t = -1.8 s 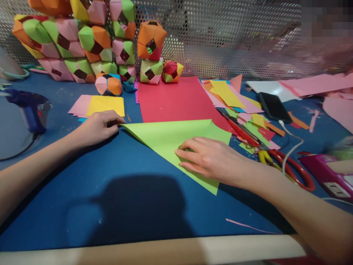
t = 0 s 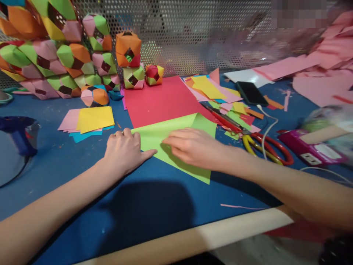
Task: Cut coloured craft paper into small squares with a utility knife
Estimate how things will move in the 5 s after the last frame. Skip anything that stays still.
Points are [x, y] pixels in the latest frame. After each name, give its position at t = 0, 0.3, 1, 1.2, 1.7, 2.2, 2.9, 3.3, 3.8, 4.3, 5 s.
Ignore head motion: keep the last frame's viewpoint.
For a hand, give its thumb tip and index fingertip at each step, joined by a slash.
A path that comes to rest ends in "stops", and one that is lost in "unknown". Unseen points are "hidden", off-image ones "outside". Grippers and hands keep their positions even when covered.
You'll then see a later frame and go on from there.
green paper sheet: [185, 144] [188, 141] [176, 148] [185, 140] [180, 147] [177, 144] [174, 127] outside [185, 182] [150, 163] [153, 143]
left hand: [153, 150]/[132, 141] [139, 145]/[130, 141] [152, 149]/[132, 140] [151, 148]/[136, 136] [150, 148]/[135, 137] [148, 145]/[134, 133] [128, 106]/[132, 103] [76, 86]/[30, 61] [131, 167]/[139, 164] [111, 188]/[129, 179] [114, 172]/[118, 175]
right hand: [171, 146]/[162, 147] [137, 148]/[133, 130] [167, 127]/[170, 109] [147, 144]/[138, 130] [155, 133]/[156, 120] [182, 122]/[181, 119] [208, 108]/[241, 55] [174, 132]/[166, 108] [212, 127]/[191, 117] [174, 152]/[163, 143] [180, 152]/[179, 154]

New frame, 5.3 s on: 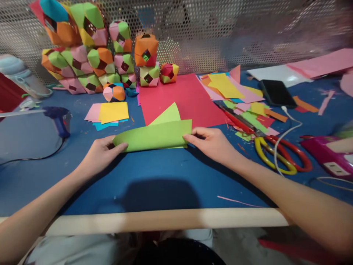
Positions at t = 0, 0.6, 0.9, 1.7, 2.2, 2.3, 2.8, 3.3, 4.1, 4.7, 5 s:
green paper sheet: [157, 134] [161, 131] [165, 130] [171, 127] [169, 127] [169, 127] [168, 125] stops
yellow paper square: [114, 111] [114, 111] [114, 111] [114, 111] [114, 111] [114, 111] [125, 117] stops
left hand: [127, 145]/[126, 148] [131, 134]/[133, 134] [131, 128]/[130, 132] [143, 142]/[140, 146] [142, 134]/[135, 142] [142, 134]/[134, 141] [143, 139]/[139, 135] [141, 140]/[135, 124] [141, 140]/[140, 129] [142, 141]/[146, 135] [142, 142]/[161, 140]
right hand: [184, 136]/[193, 145] [184, 139]/[182, 141] [184, 138]/[186, 143] [194, 130]/[192, 130] [196, 126]/[204, 133] [196, 125]/[205, 133] [195, 126]/[202, 133] [195, 126]/[200, 131] [195, 128]/[193, 129] [195, 127]/[191, 121] [193, 130]/[170, 132]

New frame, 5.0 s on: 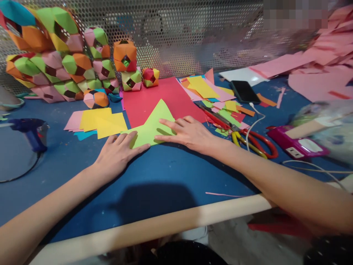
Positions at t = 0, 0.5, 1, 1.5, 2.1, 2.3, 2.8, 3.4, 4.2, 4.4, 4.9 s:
green paper sheet: [153, 129] [153, 128] [152, 129] [152, 129] [153, 128] [153, 129] [153, 129] [152, 131] [153, 139] [154, 140] [154, 142]
left hand: [129, 149]/[149, 145] [128, 149]/[146, 144] [132, 150]/[148, 146] [126, 155]/[137, 149] [148, 167]/[147, 154] [143, 165]/[136, 157] [140, 169]/[127, 164] [123, 142]/[120, 127] [128, 176]/[139, 171] [118, 175]/[133, 161] [114, 138]/[115, 129]
right hand: [178, 132]/[156, 136] [173, 135]/[153, 142] [175, 136]/[153, 142] [196, 135]/[177, 130] [150, 171]/[149, 148] [159, 159]/[166, 143] [187, 140]/[186, 144] [191, 128]/[181, 128] [183, 132]/[175, 129] [183, 134]/[175, 131] [183, 137]/[174, 135]

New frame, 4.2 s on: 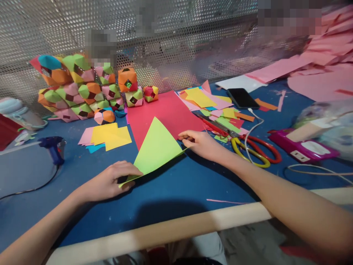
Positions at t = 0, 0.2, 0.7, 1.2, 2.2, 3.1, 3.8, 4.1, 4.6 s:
green paper sheet: [156, 149] [157, 150] [158, 152] [160, 151] [169, 151] [172, 151] [155, 150] [151, 153] [151, 151]
red and black utility knife: [212, 126] [212, 126] [212, 126] [212, 126] [212, 126] [212, 126] [212, 126] [210, 119] [210, 120]
yellow paper square: [117, 138] [117, 138] [118, 139] [115, 137] [120, 142] [108, 137] [106, 135] stops
left hand: [132, 183]/[142, 179] [123, 181]/[137, 170] [121, 150]/[122, 141] [132, 145]/[134, 142] [113, 137]/[115, 131] [95, 136]/[94, 127] [140, 166]/[142, 145] [133, 158]/[138, 145] [139, 162]/[139, 149]
right hand: [183, 141]/[176, 138] [183, 143]/[176, 141] [183, 146]/[175, 145] [181, 148]/[174, 147] [183, 154]/[178, 153] [185, 155]/[180, 154] [202, 123]/[197, 121] [210, 123]/[208, 121] [212, 124]/[210, 118]

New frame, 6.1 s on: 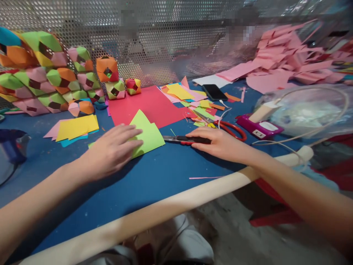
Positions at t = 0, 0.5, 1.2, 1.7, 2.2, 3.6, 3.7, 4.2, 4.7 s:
red and black utility knife: [188, 140] [187, 142] [188, 144] [187, 146] [186, 148] [178, 154] [176, 154] [174, 158] [172, 161]
left hand: [131, 149]/[141, 144] [146, 155]/[153, 150] [147, 157]/[153, 151] [148, 157]/[153, 151] [148, 157]/[153, 151] [135, 151]/[146, 151] stops
right hand: [192, 144]/[183, 138] [191, 146]/[181, 142] [193, 147]/[183, 144] [191, 150]/[182, 146] [191, 152]/[180, 147] [187, 157]/[176, 152] [186, 157]/[176, 153] [183, 160]/[173, 155] [184, 163]/[172, 158]

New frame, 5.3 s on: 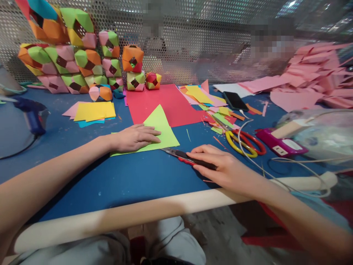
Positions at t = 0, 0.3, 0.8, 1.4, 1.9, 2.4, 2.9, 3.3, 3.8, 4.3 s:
red and black utility knife: [189, 158] [186, 159] [183, 161] [175, 163] [171, 163] [168, 164] [168, 164] [166, 165] [162, 167] [152, 168]
left hand: [151, 143]/[160, 144] [151, 142]/[160, 144] [151, 143]/[160, 144] [152, 144]/[161, 144] [151, 144]/[161, 145] [151, 145]/[160, 145] [138, 146]/[147, 144] [137, 148]/[148, 144] unknown
right hand: [197, 165]/[184, 158] [194, 166]/[182, 158] [189, 167]/[178, 160] [183, 169]/[171, 163] [178, 169]/[168, 164] [176, 171]/[166, 166] [176, 172]/[166, 163] [174, 173]/[163, 167] [169, 174]/[157, 167] [162, 176]/[151, 169]

